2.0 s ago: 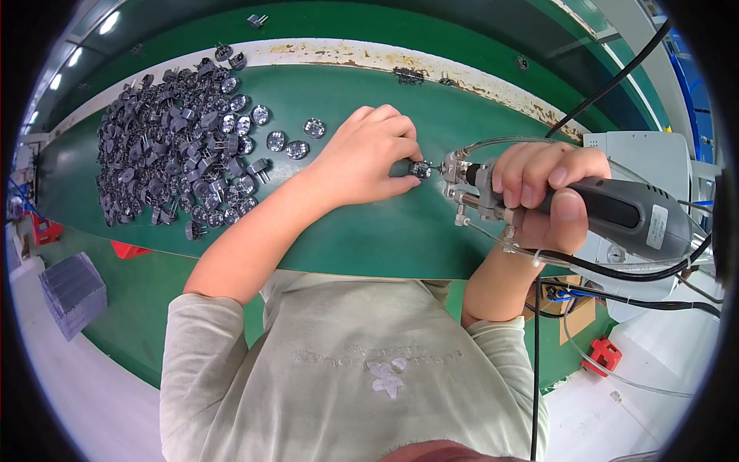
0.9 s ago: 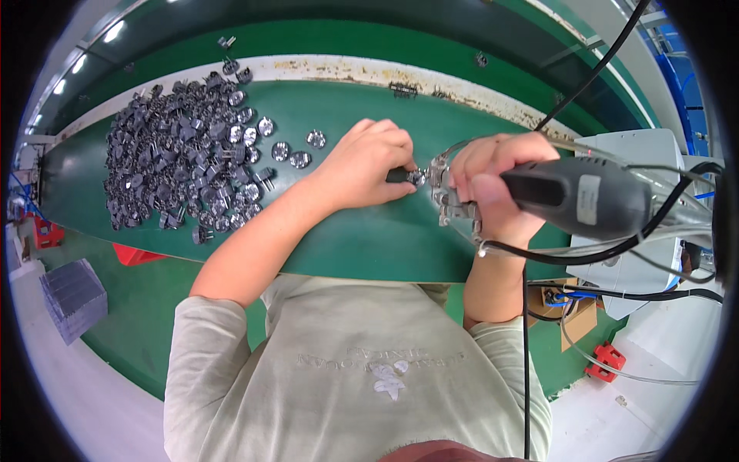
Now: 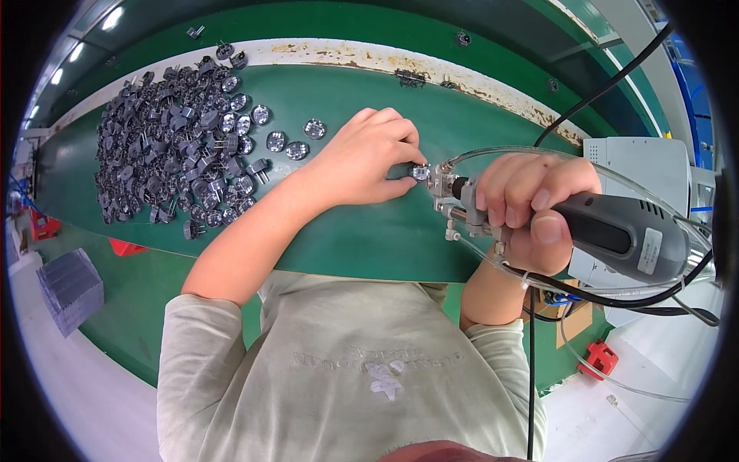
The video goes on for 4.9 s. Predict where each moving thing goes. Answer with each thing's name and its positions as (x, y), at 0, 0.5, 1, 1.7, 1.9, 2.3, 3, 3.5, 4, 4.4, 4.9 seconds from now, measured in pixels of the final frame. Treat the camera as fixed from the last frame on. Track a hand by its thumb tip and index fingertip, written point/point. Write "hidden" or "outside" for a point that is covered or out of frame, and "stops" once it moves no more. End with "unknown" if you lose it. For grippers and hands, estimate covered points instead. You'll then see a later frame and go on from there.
grey electric screwdriver: (595, 228) (558, 231) (616, 223) (624, 236) (612, 224) (603, 217) (589, 227) (624, 265) (597, 230) (594, 235) (558, 230)
round black plug insert: (420, 172) (424, 181) (359, 13) (155, 37) stops
round black plug insert: (463, 38) (463, 38) (463, 38) (445, 192) (437, 184) (433, 180) (426, 182) (425, 182) (420, 182) (414, 181) (418, 186)
left hand: (406, 182)/(418, 164) (404, 181)/(416, 167) (377, 28)/outside (410, 186)/(432, 156) (406, 185)/(418, 159) (409, 188)/(416, 167) stops
right hand: (523, 226)/(544, 197) (463, 223)/(493, 200) (563, 217)/(577, 186) (583, 240)/(588, 199) (562, 220)/(572, 192) (538, 203)/(558, 186) (501, 196)/(532, 188) (589, 282)/(596, 232) (542, 235)/(545, 201) (531, 241)/(543, 203) (449, 222)/(492, 199)

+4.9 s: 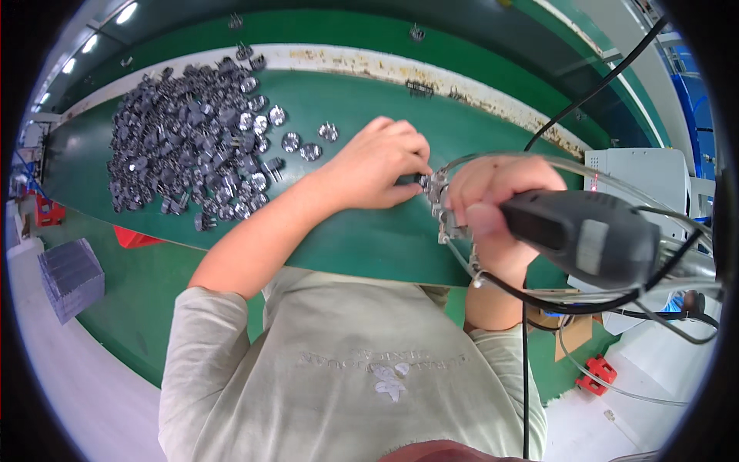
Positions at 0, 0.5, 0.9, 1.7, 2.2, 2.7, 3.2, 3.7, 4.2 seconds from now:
grey electric screwdriver: (554, 228) (596, 241) (588, 219) (596, 217) (586, 218) (605, 235) (593, 231) (588, 226) (590, 221)
round black plug insert: (426, 182) (370, 35) (361, 32) (322, 19) stops
round black plug insert: (417, 33) (417, 33) (395, 21) (433, 180) stops
left hand: (415, 189)/(424, 177) (373, 51)/(363, 39) (394, 42)/(383, 25) (416, 192)/(423, 172) stops
right hand: (453, 219)/(493, 198) (540, 248)/(563, 208) (534, 217)/(555, 188) (534, 201)/(557, 186) (517, 196)/(541, 185) (563, 232)/(562, 205) (535, 228)/(545, 203) (526, 229)/(538, 201) (543, 223)/(539, 196)

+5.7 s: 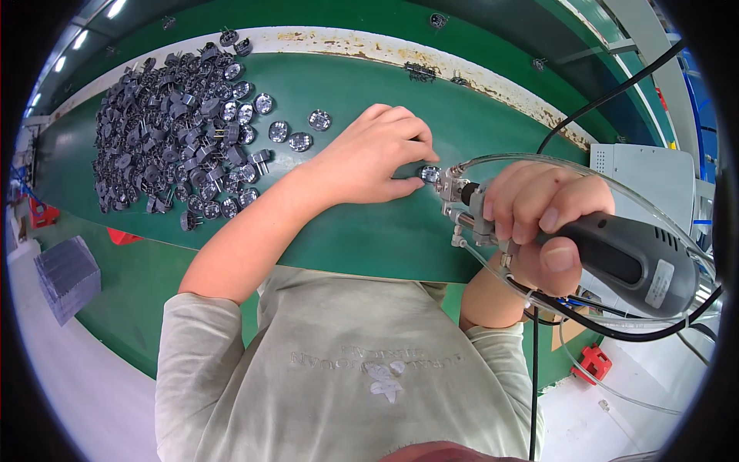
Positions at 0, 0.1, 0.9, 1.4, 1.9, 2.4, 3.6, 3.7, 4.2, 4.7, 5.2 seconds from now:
grey electric screwdriver: (606, 252) (618, 254) (619, 276) (614, 274) (610, 245) (605, 243) (615, 231) (615, 234) (607, 213) (607, 218) (622, 237)
round black plug insert: (430, 174) (431, 175) (436, 176) (431, 177) (429, 171) (425, 169) outside stops
round black plug insert: (538, 64) (538, 64) (538, 64) (538, 64) (538, 64) (538, 64) (538, 64) (538, 64) outside hidden hidden
left hand: (416, 182)/(427, 164) (420, 182)/(430, 164) (417, 183)/(416, 175) (414, 185)/(412, 175) (412, 185)/(424, 165) (412, 184)/(424, 166) (303, 6)/outside (289, 7)/outside (412, 22)/(416, 11) (330, 92)/(334, 87) (363, 174)/(377, 150)
right hand: (550, 263)/(556, 218) (556, 274)/(572, 220) (584, 305)/(581, 246) (578, 302)/(573, 244) (569, 262)/(561, 216) (544, 260)/(555, 215) (559, 241)/(578, 186) (554, 245)/(579, 189) (544, 210)/(576, 173) (562, 224)/(571, 173) (575, 233)/(587, 195)

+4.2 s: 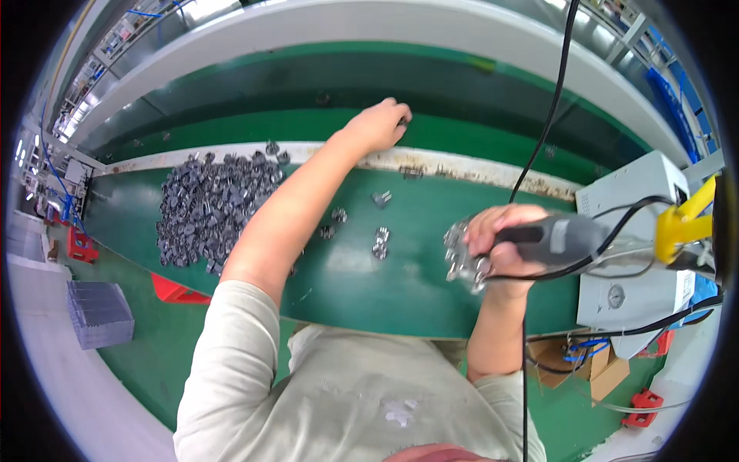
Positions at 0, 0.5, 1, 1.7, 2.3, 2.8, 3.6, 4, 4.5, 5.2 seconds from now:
grey electric screwdriver: (537, 240) (529, 242) (543, 251) (523, 245) (522, 245) (503, 236) (518, 252) (513, 252) (500, 258) (547, 257)
round black plug insert: (380, 251) (380, 251) (373, 244) (415, 244) (413, 241) (410, 242) (405, 239) (400, 237) (396, 237) (375, 124)
left hand: (406, 130)/(409, 120) (349, 194)/(353, 190) (375, 255)/(384, 236) (415, 257)/(423, 239) (415, 257)/(423, 239) (415, 257)/(421, 241) (413, 256)/(422, 240) (414, 255)/(422, 240) (414, 256)/(422, 241) (379, 135)/(373, 118)
right hand: (479, 251)/(503, 220) (487, 256)/(497, 220) (495, 259)/(512, 231) (486, 252)/(498, 230) (485, 253)/(496, 229) (435, 235)/(460, 226) (475, 262)/(488, 241) (472, 264)/(479, 243) (453, 264)/(469, 247) (502, 272)/(516, 234)

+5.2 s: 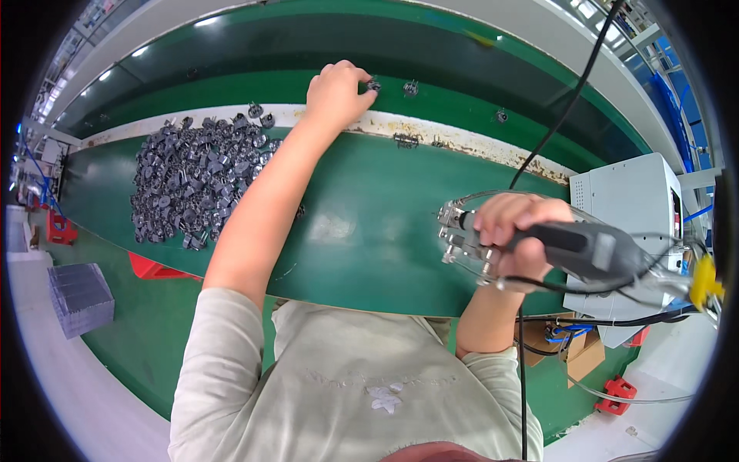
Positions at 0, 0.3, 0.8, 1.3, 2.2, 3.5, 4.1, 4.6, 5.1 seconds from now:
grey electric screwdriver: (560, 245) (551, 232) (557, 242) (541, 235) (522, 221) (527, 238) (548, 253) (559, 235) (554, 238)
round black plug insert: (372, 87) (320, 84) (232, 89) stops
round black plug insert: (410, 88) (400, 86) (412, 214) (408, 213) (409, 214) (410, 214) (409, 215) (322, 125) (269, 75)
round black plug insert: (501, 115) (501, 115) (501, 115) (501, 115) (501, 115) (501, 115) (501, 115) (501, 115) (412, 214)
left hand: (370, 100)/(365, 81) (389, 94)/(400, 75) (410, 229)/(414, 210) (408, 229)/(414, 212) (407, 229)/(414, 213) (405, 226)/(415, 210) (401, 220)/(409, 208) (360, 90)/(363, 75) (407, 225)/(417, 202)
right hand: (516, 257)/(528, 217) (492, 234)/(512, 210) (512, 243)/(525, 224) (499, 233)/(508, 217) (445, 210)/(472, 206) (464, 247)/(488, 225) (512, 269)/(510, 233) (512, 234)/(522, 209) (503, 234)/(519, 220)

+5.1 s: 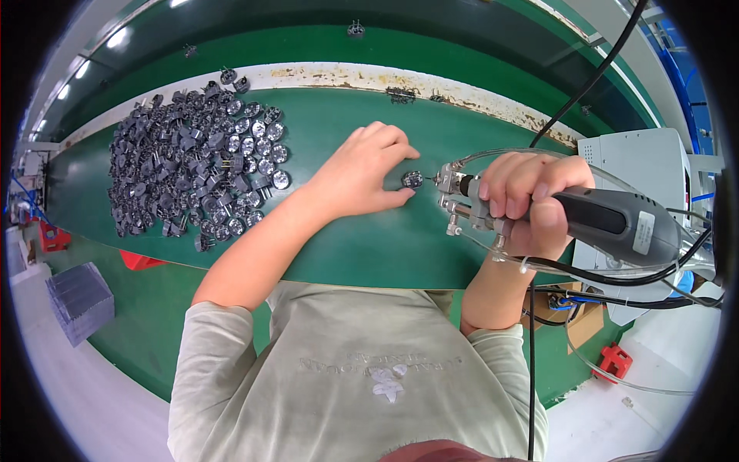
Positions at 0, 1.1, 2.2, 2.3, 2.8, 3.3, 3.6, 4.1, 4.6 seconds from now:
grey electric screwdriver: (589, 217) (570, 208) (570, 218) (568, 220) (557, 226) (552, 188) (633, 227) (588, 181) (609, 179)
round black plug insert: (412, 179) (411, 178) (407, 177) (406, 177) (404, 176) (402, 185) (370, 112) (316, 8) (316, 8)
left hand: (405, 189)/(416, 163) (405, 193)/(410, 173) (402, 190)/(413, 171) (403, 190)/(413, 172) (403, 191)/(412, 173) (406, 187)/(413, 171) (375, 121)/(374, 104) (288, 57)/(275, 35) (243, 112)/(241, 93)
right hand: (531, 209)/(545, 191) (492, 197)/(519, 183) (517, 229)/(523, 195) (512, 232)/(520, 196) (470, 233)/(500, 199) (468, 190)/(499, 170) (561, 223)/(575, 187) (512, 188)/(539, 167) (568, 156)/(583, 147)

